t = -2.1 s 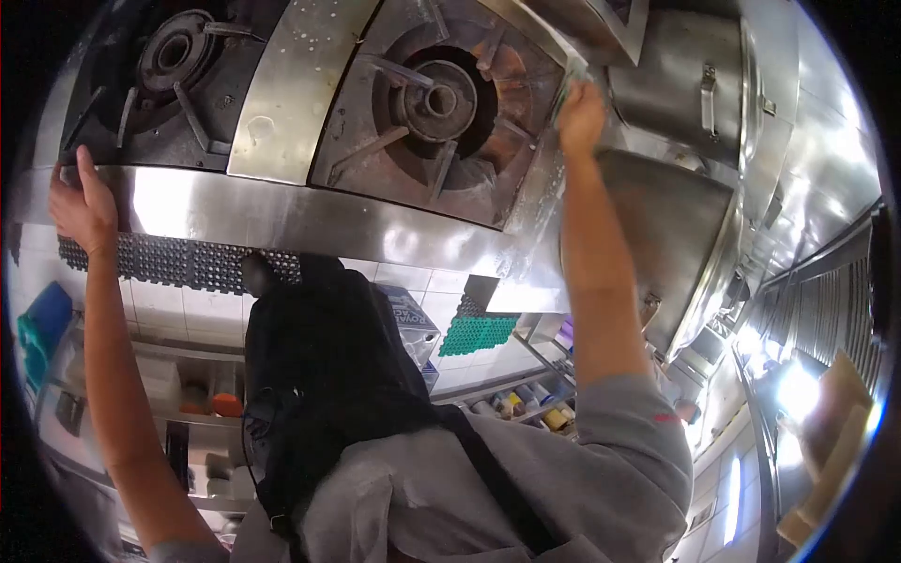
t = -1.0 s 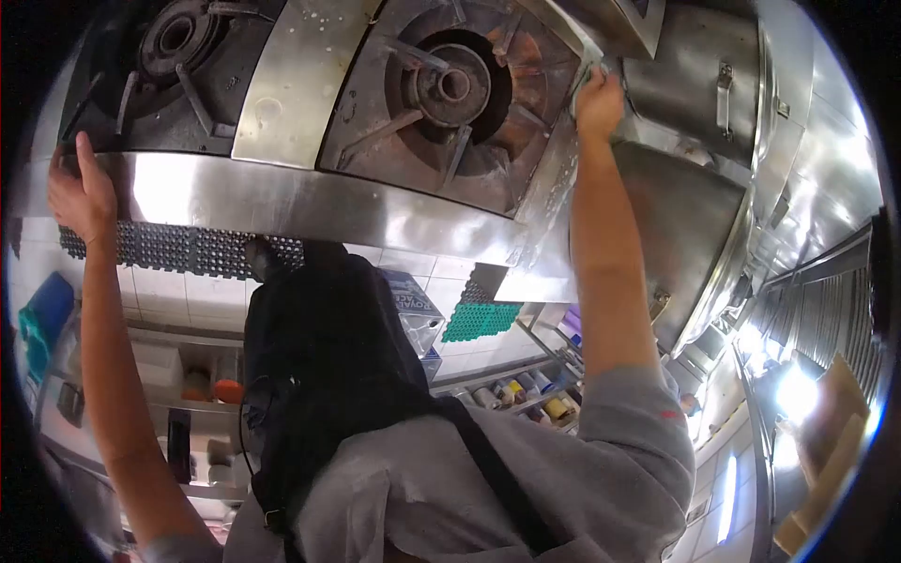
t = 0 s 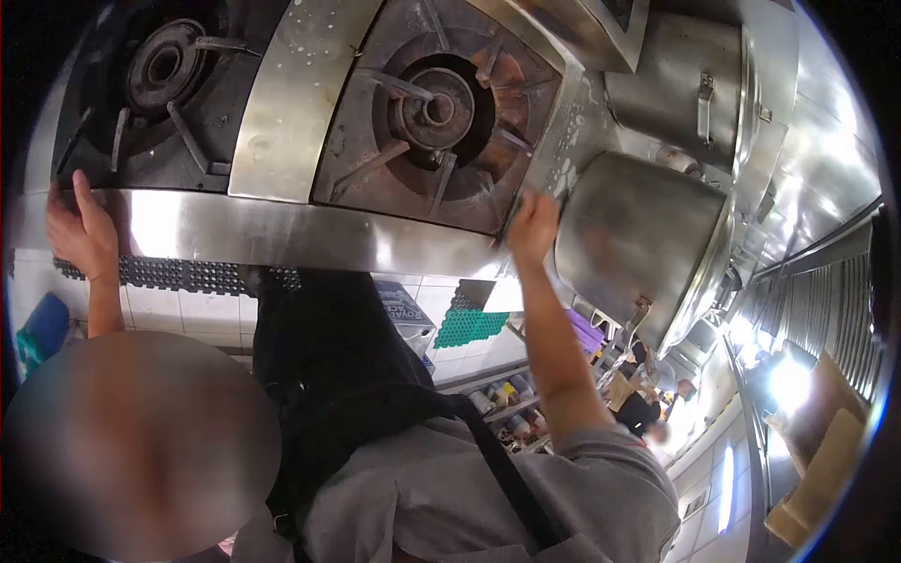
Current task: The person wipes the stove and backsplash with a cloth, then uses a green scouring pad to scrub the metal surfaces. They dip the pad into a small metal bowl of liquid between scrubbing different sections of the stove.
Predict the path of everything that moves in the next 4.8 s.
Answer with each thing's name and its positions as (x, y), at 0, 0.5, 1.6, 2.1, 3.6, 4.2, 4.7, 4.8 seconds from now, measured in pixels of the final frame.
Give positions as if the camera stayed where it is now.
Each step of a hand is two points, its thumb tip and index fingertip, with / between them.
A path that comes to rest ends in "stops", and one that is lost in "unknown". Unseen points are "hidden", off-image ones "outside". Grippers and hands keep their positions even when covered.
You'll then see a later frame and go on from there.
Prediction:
green scouring pad: (524, 203) hidden (268, 163) (115, 260) hidden (426, 271) (462, 284) (458, 283)
dark scrubbing sponge: hidden hidden (292, 185) (111, 281) hidden (407, 261) (446, 281) (441, 278)
left hand: (80, 173)/(56, 182) (89, 175)/(71, 184) (147, 528)/(144, 523) (89, 430)/(85, 410) unknown
right hand: (528, 190)/(532, 193) (547, 160)/(552, 143) (255, 97)/(216, 98) (97, 251)/(100, 175) unknown

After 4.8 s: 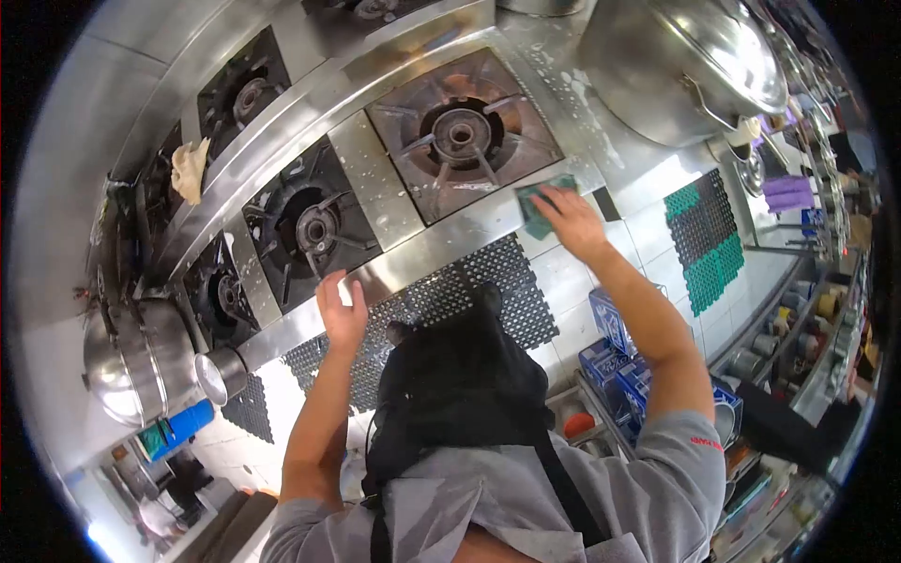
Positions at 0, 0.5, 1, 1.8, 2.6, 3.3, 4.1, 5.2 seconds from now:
green scouring pad: (543, 204) (568, 183) (482, 246) (459, 247) (533, 203) (513, 209) (467, 236) (484, 233)
dark scrubbing sponge: (529, 210) (555, 186) (467, 244) (447, 247) (519, 202) (500, 209) hidden hidden
left hand: (358, 285)/(347, 273) (304, 286)/(281, 288) stops
right hand: (557, 218)/(538, 198) (580, 202)/(562, 172) (490, 245)/(473, 234) (464, 251)/(452, 235) (546, 211)/(528, 191) (527, 211)/(509, 197) (479, 242)/(457, 236) (490, 235)/(477, 221)

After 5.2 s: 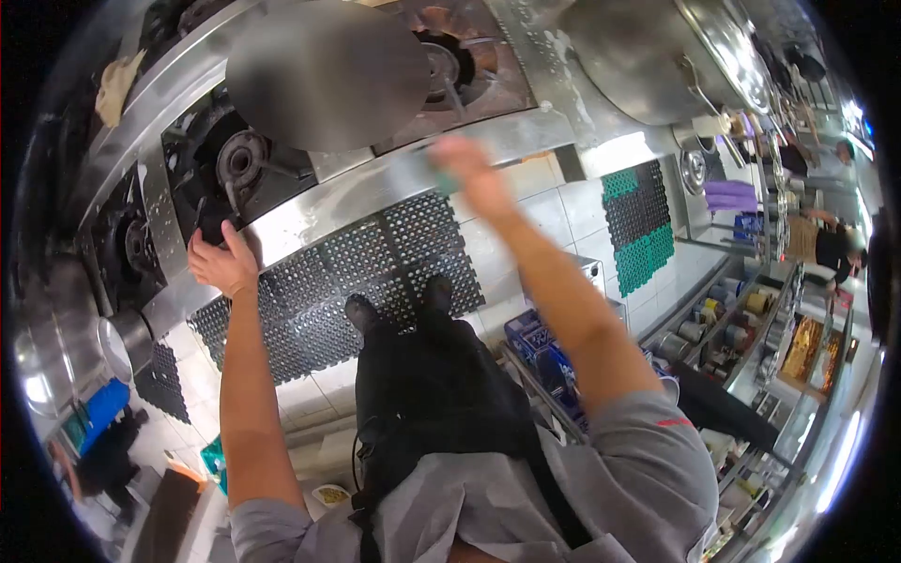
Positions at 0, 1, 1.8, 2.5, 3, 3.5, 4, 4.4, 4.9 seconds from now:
green scouring pad: (445, 169) (335, 206) (97, 345) (92, 298) (253, 131) (294, 133) (344, 124) (288, 159) (298, 54)
dark scrubbing sponge: hidden (249, 245) (112, 319) (56, 364) (102, 266) (238, 131) (232, 161) stops
left hand: (228, 221)/(197, 230) (213, 233)/(190, 232) (127, 388)/(137, 378) (100, 396)/(103, 396) (158, 313)/(153, 302) (160, 283)/(151, 277) (155, 287)/(147, 279) (156, 296)/(145, 287) (154, 279)/(140, 275)
right hand: (451, 173)/(439, 154) (347, 214)/(343, 190) (106, 342)/(102, 335) (97, 317)/(97, 285) (256, 159)/(262, 121) (299, 144)/(309, 138) (356, 117)/(361, 85) (290, 154)/(303, 115) (265, 76)/(294, 37)

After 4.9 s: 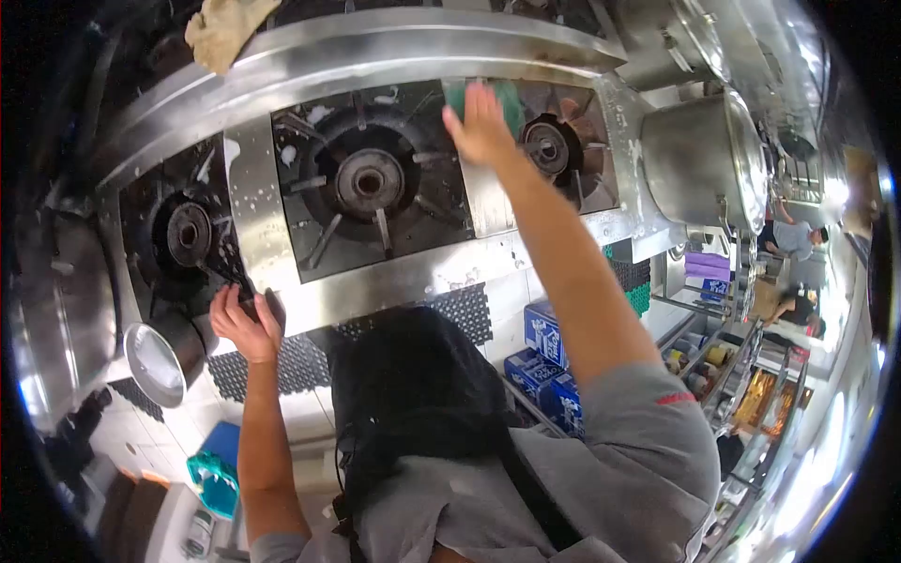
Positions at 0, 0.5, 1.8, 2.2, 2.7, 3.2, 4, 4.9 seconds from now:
green scouring pad: (481, 107) (494, 126) (576, 190) (546, 226) (546, 289) (545, 290) (556, 250) (494, 185)
dark scrubbing sponge: (504, 227) (504, 227) (504, 227) (504, 227) (528, 215) (576, 225) (564, 224) (489, 201)
left hand: (255, 294)/(233, 285) (256, 296)/(229, 284) (258, 299)/(230, 289) (255, 302)/(228, 298) (525, 192)/(505, 169) (557, 213)/(556, 174) (529, 233)/(527, 226) (263, 293)/(252, 283)
right hand: (446, 113)/(474, 85) (450, 132)/(490, 104) (606, 191)/(606, 172) (580, 204)/(576, 193) (559, 270)/(560, 262) (555, 250)/(543, 244) (562, 237)/(552, 231) (488, 209)/(495, 182)

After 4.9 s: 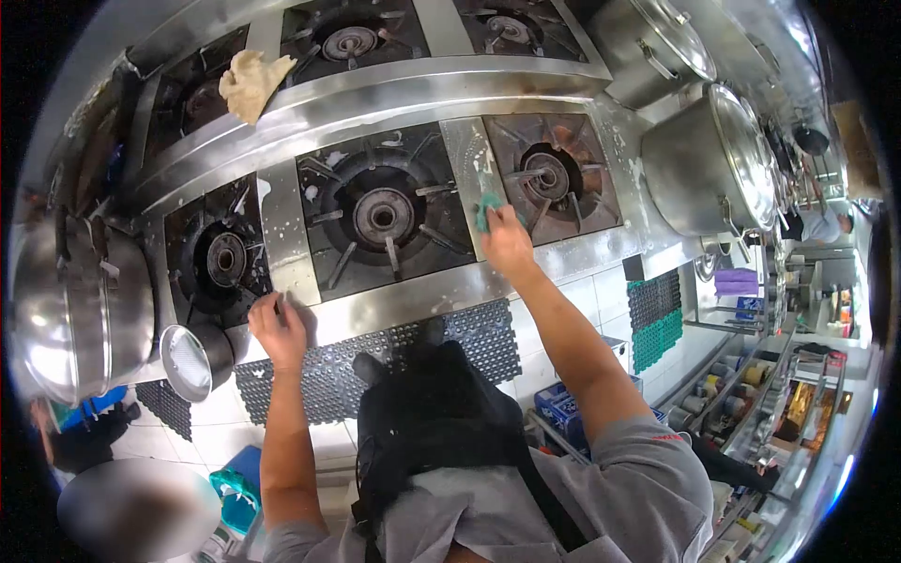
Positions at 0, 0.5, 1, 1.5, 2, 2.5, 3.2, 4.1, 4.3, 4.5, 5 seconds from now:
green scouring pad: (489, 211) (485, 186) (496, 205) (472, 136) (464, 116) (462, 112) (466, 123) (486, 208) (454, 109) (485, 194) (469, 135)
left hand: (285, 304)/(277, 294) (279, 304)/(263, 295) stops
right hand: (485, 233)/(489, 208) (486, 207)/(478, 176) (492, 231)/(483, 199) (472, 154)/(474, 143) (466, 134)/(467, 119) (462, 122)/(464, 111) (469, 140)/(465, 120) (494, 221)/(477, 190) (462, 126)/(454, 106) (491, 215)/(477, 188) (470, 153)/(465, 131)

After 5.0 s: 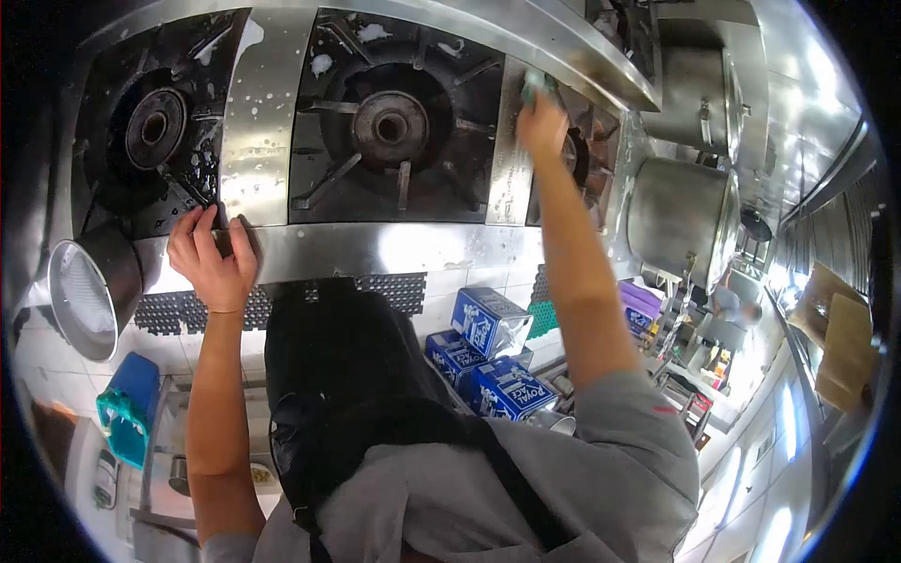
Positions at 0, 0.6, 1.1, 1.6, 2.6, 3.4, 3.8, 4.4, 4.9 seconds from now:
green scouring pad: (535, 89) (531, 74) (534, 74) (521, 136) (511, 196) (516, 157) (508, 189) (512, 171) (520, 84)
dark scrubbing sponge: hidden hidden hidden hidden (500, 209) (500, 205) (499, 204) (502, 186) (511, 96)
left hand: (232, 220)/(213, 206) (232, 220)/(213, 204) (231, 219)/(212, 203) (230, 222)/(197, 206) (229, 219)/(198, 205) (230, 219)/(197, 205) (228, 217)/(197, 206) (229, 218)/(199, 206) (225, 217)/(186, 208)
right hand: (526, 107)/(534, 82) (527, 97)/(534, 73) (530, 88)/(537, 64) (520, 160)/(521, 128) (510, 227)/(502, 184) (510, 187)/(506, 145) (511, 217)/(499, 179) (510, 200)/(501, 160) (515, 110)/(512, 79)

